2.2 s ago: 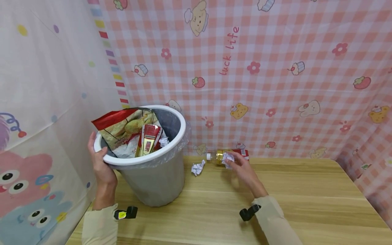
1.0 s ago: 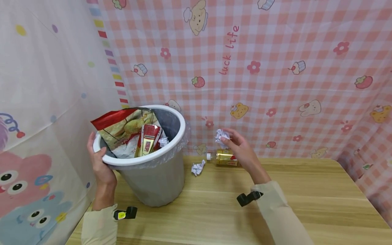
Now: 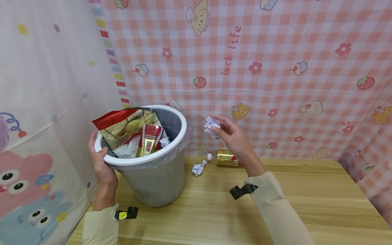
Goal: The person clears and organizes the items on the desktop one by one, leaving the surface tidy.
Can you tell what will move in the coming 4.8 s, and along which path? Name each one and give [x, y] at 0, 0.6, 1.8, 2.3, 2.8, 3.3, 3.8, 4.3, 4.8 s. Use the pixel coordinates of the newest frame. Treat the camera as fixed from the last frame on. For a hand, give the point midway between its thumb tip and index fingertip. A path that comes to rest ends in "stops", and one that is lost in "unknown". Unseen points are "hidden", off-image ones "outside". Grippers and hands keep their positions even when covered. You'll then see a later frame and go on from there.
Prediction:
crumpled white paper ball: [212, 126] [201, 122] [176, 112] [164, 113] [162, 116] [163, 115] hidden hidden hidden
right hand: [210, 122] [199, 119] [174, 108] [162, 110] [160, 113] [160, 113] [161, 113] [163, 114] [173, 113]

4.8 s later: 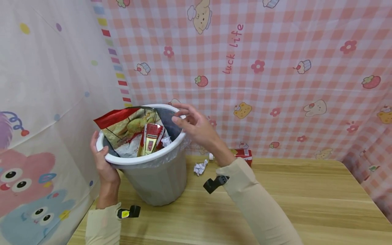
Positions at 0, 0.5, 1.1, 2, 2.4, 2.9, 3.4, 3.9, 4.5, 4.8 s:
crumpled white paper ball: [200, 167] [200, 167] [200, 167] [200, 167] [200, 167] [200, 167] [199, 167] [199, 167] [197, 174] [198, 176]
right hand: [174, 112] [184, 111] [193, 117] [203, 137] [204, 145] [200, 157] [199, 163] [196, 167] [196, 171] [197, 173]

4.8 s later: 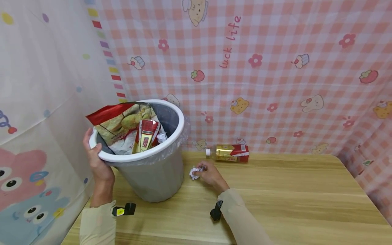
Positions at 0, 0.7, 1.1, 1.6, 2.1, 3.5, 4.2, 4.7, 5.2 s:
crumpled white paper ball: [195, 174] [196, 172] [196, 171] [195, 172] [198, 168] [200, 155] [201, 148] [202, 141] [200, 133]
right hand: [194, 170] [194, 167] [194, 165] [195, 164] [198, 159] [200, 148] [201, 141] [202, 134] [200, 127]

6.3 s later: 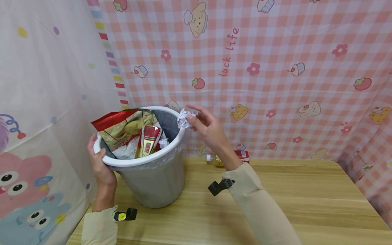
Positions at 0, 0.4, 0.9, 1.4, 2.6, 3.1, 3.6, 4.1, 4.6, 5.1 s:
crumpled white paper ball: [184, 119] [170, 122] [156, 131] [151, 133] [162, 143] stops
right hand: [187, 112] [172, 114] [157, 121] [152, 126] [150, 128] [152, 128] [158, 125] [170, 125] [183, 125] [198, 127]

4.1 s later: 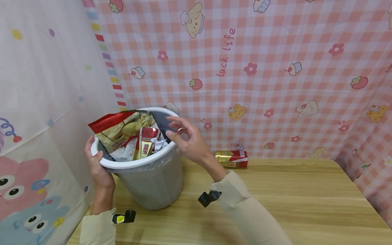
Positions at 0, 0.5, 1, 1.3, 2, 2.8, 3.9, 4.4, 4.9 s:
right hand: [168, 126] [180, 126] [196, 128] [205, 129] [221, 134] [239, 139] [239, 150] [234, 155] [231, 158]

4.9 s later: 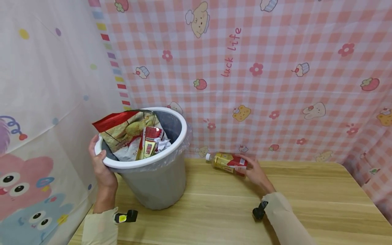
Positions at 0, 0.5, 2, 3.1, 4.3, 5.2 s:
plastic bottle with red and gold label: [228, 163] [228, 163] [229, 164] [226, 157] [228, 142] [232, 128]
right hand: [234, 159] [236, 161] [237, 160] [237, 151] [242, 137] [247, 123]

